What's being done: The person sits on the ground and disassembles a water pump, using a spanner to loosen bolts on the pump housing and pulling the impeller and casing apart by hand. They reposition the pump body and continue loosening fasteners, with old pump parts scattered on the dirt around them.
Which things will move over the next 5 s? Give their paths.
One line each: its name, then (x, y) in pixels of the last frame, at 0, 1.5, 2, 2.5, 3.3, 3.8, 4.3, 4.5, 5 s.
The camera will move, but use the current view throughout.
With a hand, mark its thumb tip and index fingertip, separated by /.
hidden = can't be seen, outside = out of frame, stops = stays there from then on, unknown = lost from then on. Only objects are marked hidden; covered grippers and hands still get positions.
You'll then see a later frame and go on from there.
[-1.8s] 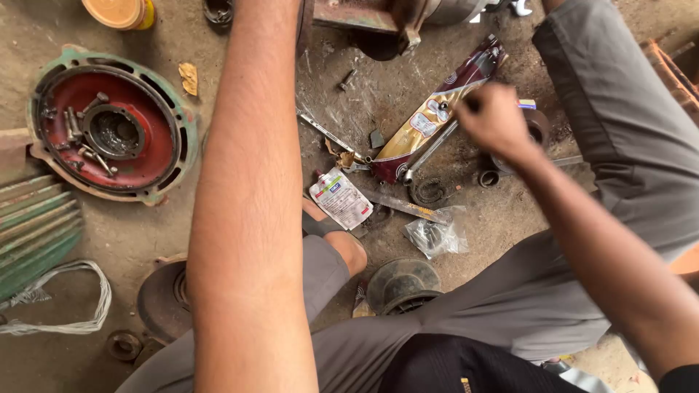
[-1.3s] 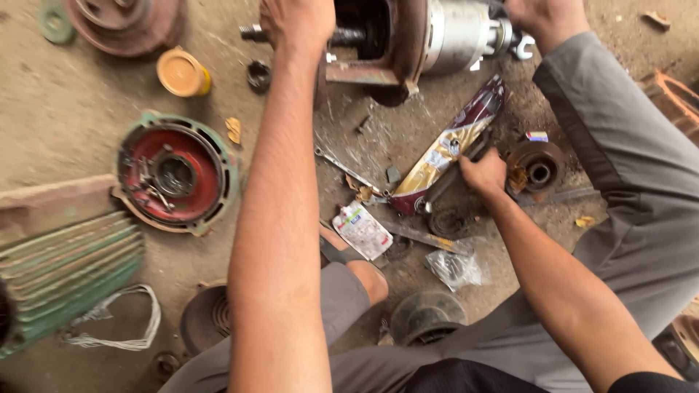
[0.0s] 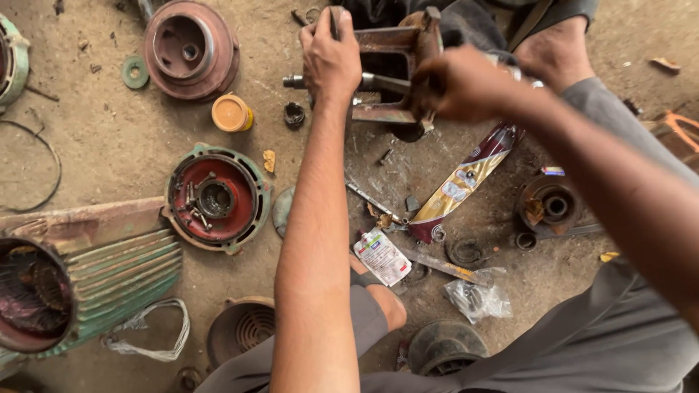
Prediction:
long steel ring spanner: (402, 86) (406, 67) (403, 79) (400, 113) (397, 97) (409, 111) (400, 60) (398, 49) (382, 122)
rusty pump housing with shaft and silver rotor: (402, 74) (409, 84) (399, 93) (404, 83) (404, 79) (413, 76) stops
left hand: (342, 18)/(320, 11) (351, 28)/(321, 10) (349, 30)/(320, 17) (348, 27)/(322, 23) (350, 33)/(331, 37) (354, 28)/(336, 39) (365, 25)/(346, 43) (361, 11)/(338, 20) (356, 24)/(341, 38)
right hand: (426, 102)/(411, 83) (419, 61)/(413, 59) (411, 84)/(410, 77) (408, 153)/(406, 116) (422, 128)/(413, 113) (431, 137)/(425, 113) (468, 27)/(447, 34) (484, 24)/(460, 25) (402, 162)/(401, 124)

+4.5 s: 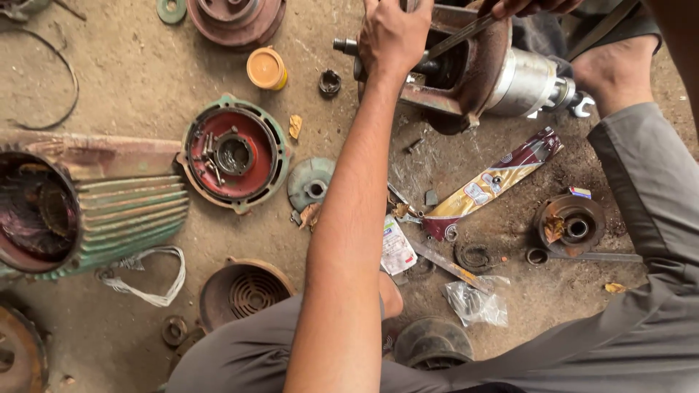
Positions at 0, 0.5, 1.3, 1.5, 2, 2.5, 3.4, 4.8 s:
long steel ring spanner: (465, 34) (430, 109) (473, 48) (457, 43) (428, 114) (467, 74) (453, 99) (462, 197)
rusty pump housing with shaft and silver rotor: (467, 68) (463, 71) (464, 73) (466, 73) (465, 68) (465, 64) (463, 68) (438, 73)
left hand: outside outside/(399, 11) outside outside (423, 1)/outside (424, 1)/outside (424, 0)/outside (404, 71)/(403, 62)
right hand: (559, 26)/(530, 22) (436, 154)/(445, 116) (500, 48)/(486, 34) (484, 47)/(473, 37) (425, 157)/(439, 121) (496, 93)/(481, 78) (454, 151)/(460, 113) (475, 237)/(477, 205)

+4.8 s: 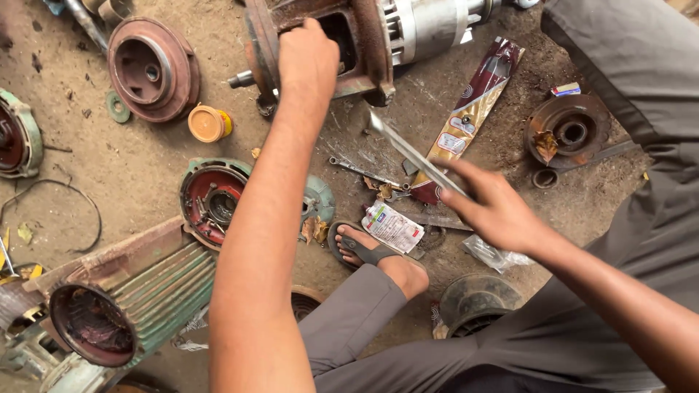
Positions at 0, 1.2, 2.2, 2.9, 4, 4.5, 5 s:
long steel ring spanner: (417, 159) (397, 67) (348, 97) (350, 27) (350, 21) (374, 84) (349, 39)
left hand: (317, 58)/(314, 49) (280, 25)/(270, 29) (289, 36)/(261, 12) (292, 29)/outside (292, 36)/outside (293, 41)/outside (287, 43)/outside
right hand: (445, 195)/(438, 160) (413, 96)/(413, 84) (364, 144)/(356, 93) (383, 76)/(372, 57) (369, 16)/(371, 12) (390, 131)/(385, 92) (362, 38)/(365, 33)

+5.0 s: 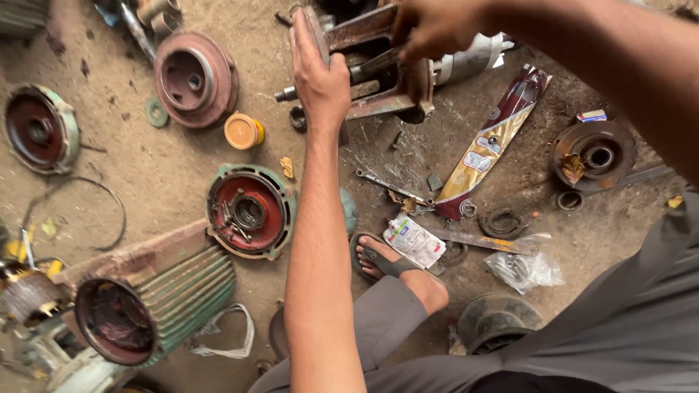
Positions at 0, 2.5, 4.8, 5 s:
long steel ring spanner: (384, 60) (419, 185) stops

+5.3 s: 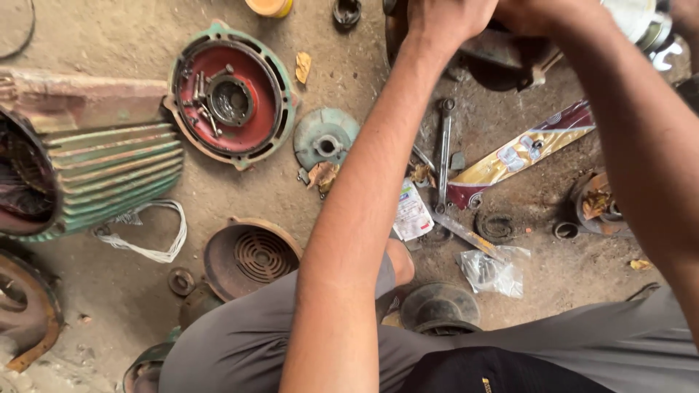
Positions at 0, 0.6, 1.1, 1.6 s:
rusty pump housing with shaft and silver rotor: (508, 44) (542, 12) outside outside
right hand: (465, 7)/(476, 8) (462, 6)/outside (462, 8)/outside (459, 3)/outside

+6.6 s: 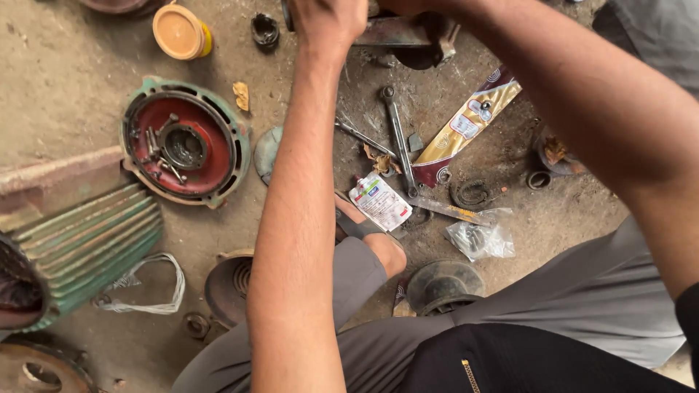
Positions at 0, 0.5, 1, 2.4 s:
long steel ring spanner: (400, 142) (400, 142) (395, 132) outside

